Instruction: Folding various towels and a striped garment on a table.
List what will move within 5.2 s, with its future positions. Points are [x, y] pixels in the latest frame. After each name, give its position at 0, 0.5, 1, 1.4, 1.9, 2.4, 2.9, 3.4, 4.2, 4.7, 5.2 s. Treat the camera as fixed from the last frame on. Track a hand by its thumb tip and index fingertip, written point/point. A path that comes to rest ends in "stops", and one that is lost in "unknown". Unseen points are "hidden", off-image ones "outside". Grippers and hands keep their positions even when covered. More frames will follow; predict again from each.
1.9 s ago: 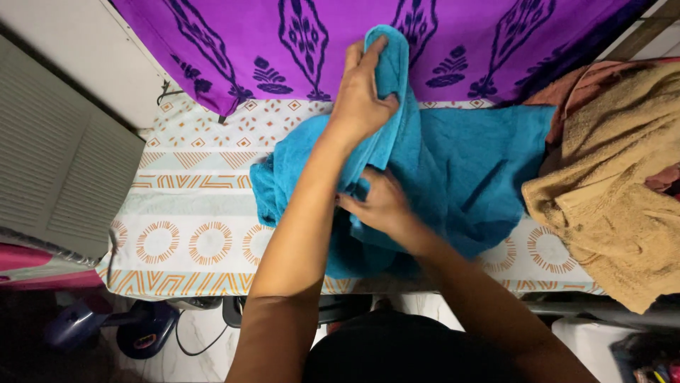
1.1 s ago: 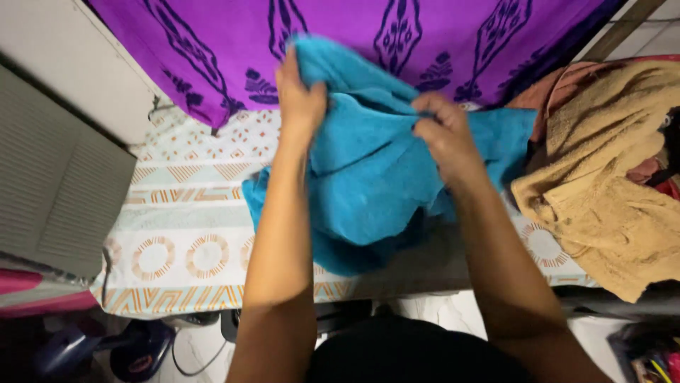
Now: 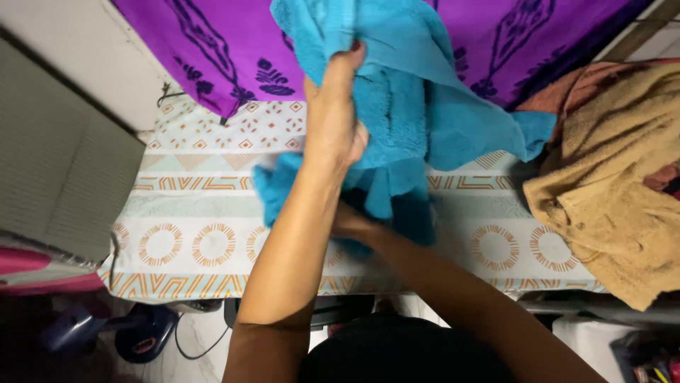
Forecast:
turquoise towel: [388, 128] [350, 151] [346, 149] [355, 162] [347, 166] [356, 169] [350, 175] stops
left hand: [354, 50]/[354, 29] [226, 148]/[234, 137] [228, 141]/[233, 125] [234, 195]/[222, 185] [217, 194]/[204, 188] [336, 183]/[335, 198] [273, 148]/[282, 150] [280, 157]/[278, 159] [263, 142]/[269, 140] [255, 136]/[260, 137] [323, 155]/[309, 129]
right hand: [321, 214]/[330, 182] [409, 192]/[411, 172] [404, 184]/[408, 173] [464, 189]/[464, 163] [381, 162]/[376, 131] [386, 124]/[385, 122] [391, 130]/[381, 116] [371, 148]/[378, 137] [374, 157]/[380, 146] [371, 151]/[368, 148] [378, 121]/[373, 116]

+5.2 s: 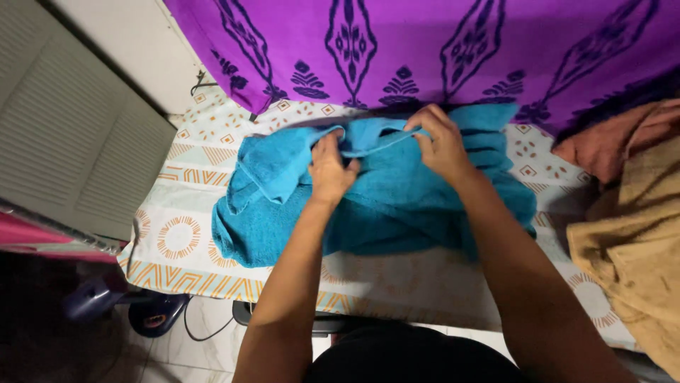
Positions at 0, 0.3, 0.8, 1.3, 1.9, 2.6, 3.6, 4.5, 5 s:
turquoise towel: [377, 186] [386, 179] [386, 178] [382, 174] [391, 174] [402, 170] [406, 156] [397, 177] [406, 175]
left hand: [352, 159]/[340, 131] [361, 160]/[366, 115] [361, 157]/[359, 143] [328, 116]/[323, 103] [317, 110]/[313, 96] [345, 147]/[342, 120] [340, 119]/[285, 92] [287, 161]/[285, 151] [253, 156]/[243, 139]
right hand: [415, 131]/[411, 126] [433, 156]/[421, 156] [441, 170]/[444, 149] [469, 149]/[465, 130] [495, 177]/[506, 148] [570, 98]/[559, 102] [647, 93]/[626, 71] [622, 133]/[600, 129] outside/[668, 121]

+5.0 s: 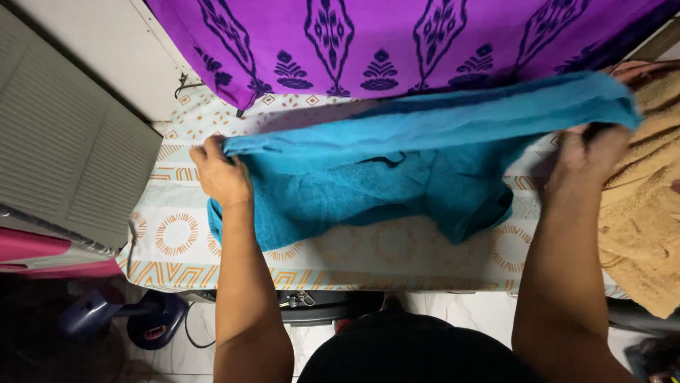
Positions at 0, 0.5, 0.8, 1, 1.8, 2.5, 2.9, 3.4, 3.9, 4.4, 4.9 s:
turquoise towel: [382, 160] [382, 169] [373, 171] [362, 180] [378, 152] [428, 181] [430, 250] [417, 248] [402, 218] [392, 218] [380, 206]
left hand: [231, 156]/[220, 139] [206, 145]/[208, 157] [244, 154]/[229, 155] [284, 198]/[279, 199] [252, 136]/[256, 123] [197, 213]/[212, 188] [160, 294]/[181, 245] [188, 234]/[197, 219] [241, 167]/[234, 156] [398, 278]/[403, 301] [382, 241]/[382, 242]
right hand: [634, 102]/[614, 86] [628, 100]/[621, 86] [559, 105]/[549, 107] [488, 166]/[485, 162] [545, 111]/[524, 113] [667, 190]/[646, 164] outside [654, 218]/outside [571, 138]/[592, 127] [538, 257]/[572, 265] [513, 238]/[505, 230]

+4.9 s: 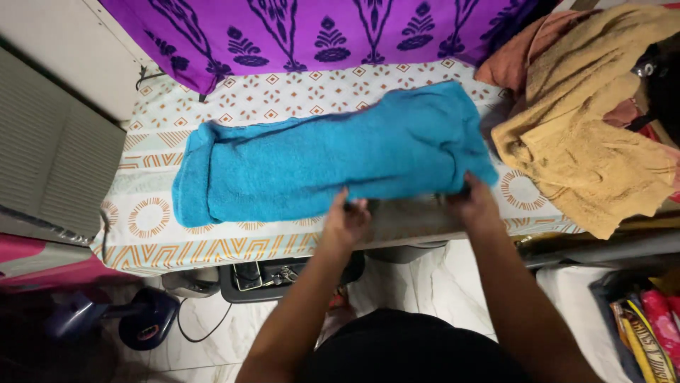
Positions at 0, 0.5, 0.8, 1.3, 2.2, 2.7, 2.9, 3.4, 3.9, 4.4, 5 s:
turquoise towel: [338, 157] [343, 141] [338, 154] [356, 144] [360, 156] [373, 157] [377, 164] [370, 187] [360, 196] [358, 195] [369, 199]
left hand: [343, 191]/[345, 193] [318, 171]/[321, 171] [335, 197]/[338, 186] [231, 177]/[242, 165] [233, 211]/[212, 211] [232, 211]/[177, 204] [251, 192]/[220, 178] [269, 189]/[250, 142] [253, 171]/[259, 143] [232, 176]/[241, 173] [252, 164]/[254, 130]
right hand: [465, 170]/[458, 165] [529, 108]/[532, 97] [422, 188]/[406, 189] [480, 133]/[471, 118] [463, 187]/[461, 170] [493, 184]/[509, 170] [500, 190]/[517, 203] [337, 149]/[329, 124] [313, 156]/[301, 150] [322, 161]/[303, 131] [347, 162]/[339, 124]

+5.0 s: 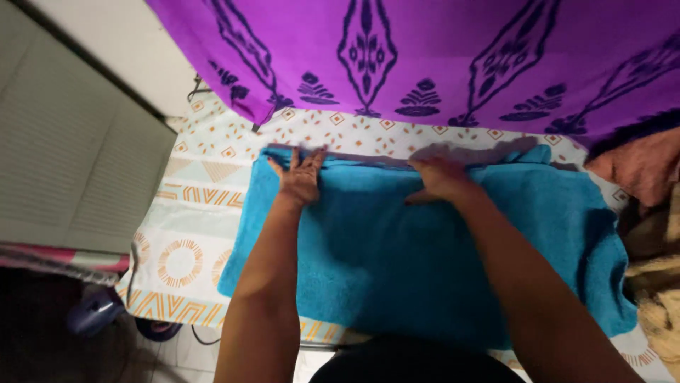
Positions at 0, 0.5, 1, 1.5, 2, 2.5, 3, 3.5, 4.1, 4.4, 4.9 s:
turquoise towel: [425, 247] [398, 248] [400, 238] [401, 231] [416, 230] [416, 225] [435, 224] [446, 225] [419, 224] [407, 228] [401, 219]
left hand: [314, 182]/[324, 148] [271, 171]/[272, 162] [330, 178]/[337, 143] [373, 199]/[355, 159] [310, 198]/[290, 174] [276, 207]/[264, 195] [339, 200]/[315, 167] [345, 200]/[330, 168] [246, 110]/[260, 102] [250, 144]/[233, 117] [291, 198]/[297, 167]
right hand: [411, 203]/[411, 161] [473, 212]/[471, 187] [515, 198]/[511, 175] [523, 185]/[535, 165] [409, 215]/[410, 191] [350, 216]/[351, 184] [327, 221]/[326, 198] [349, 195]/[347, 179] [289, 233]/[288, 190] [322, 215]/[309, 196] [382, 175]/[383, 139]

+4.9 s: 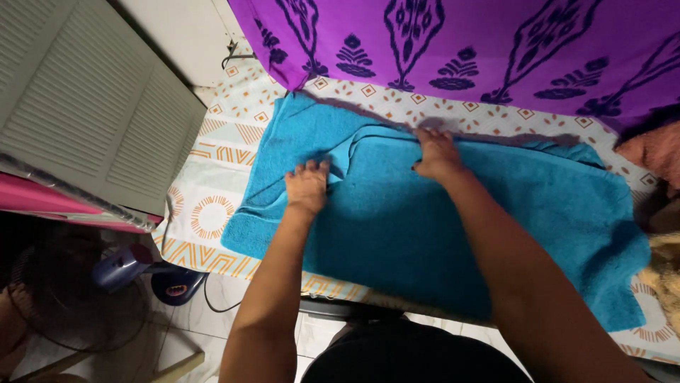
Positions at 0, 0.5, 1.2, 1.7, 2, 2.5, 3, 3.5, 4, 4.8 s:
turquoise towel: [430, 213] [433, 204] [436, 180] [457, 164] [440, 173] [427, 207] [431, 211] [420, 212] [407, 210] [401, 214]
left hand: [319, 183]/[328, 153] [294, 119]/[286, 103] [291, 191]/[252, 172] [296, 137]/[296, 129] [284, 167]/[282, 154] [256, 221]/[234, 222] [468, 301]/[487, 249] [536, 295]/[563, 280] [522, 207]/[486, 188] [530, 324]/[547, 301]
right hand: [413, 167]/[417, 129] [440, 138]/[445, 119] [391, 244]/[387, 202] [434, 188]/[423, 158] [452, 221]/[435, 186] [386, 291]/[371, 269] [505, 266]/[498, 259] [562, 290]/[563, 280] [574, 259]/[572, 240] [604, 173]/[589, 158]

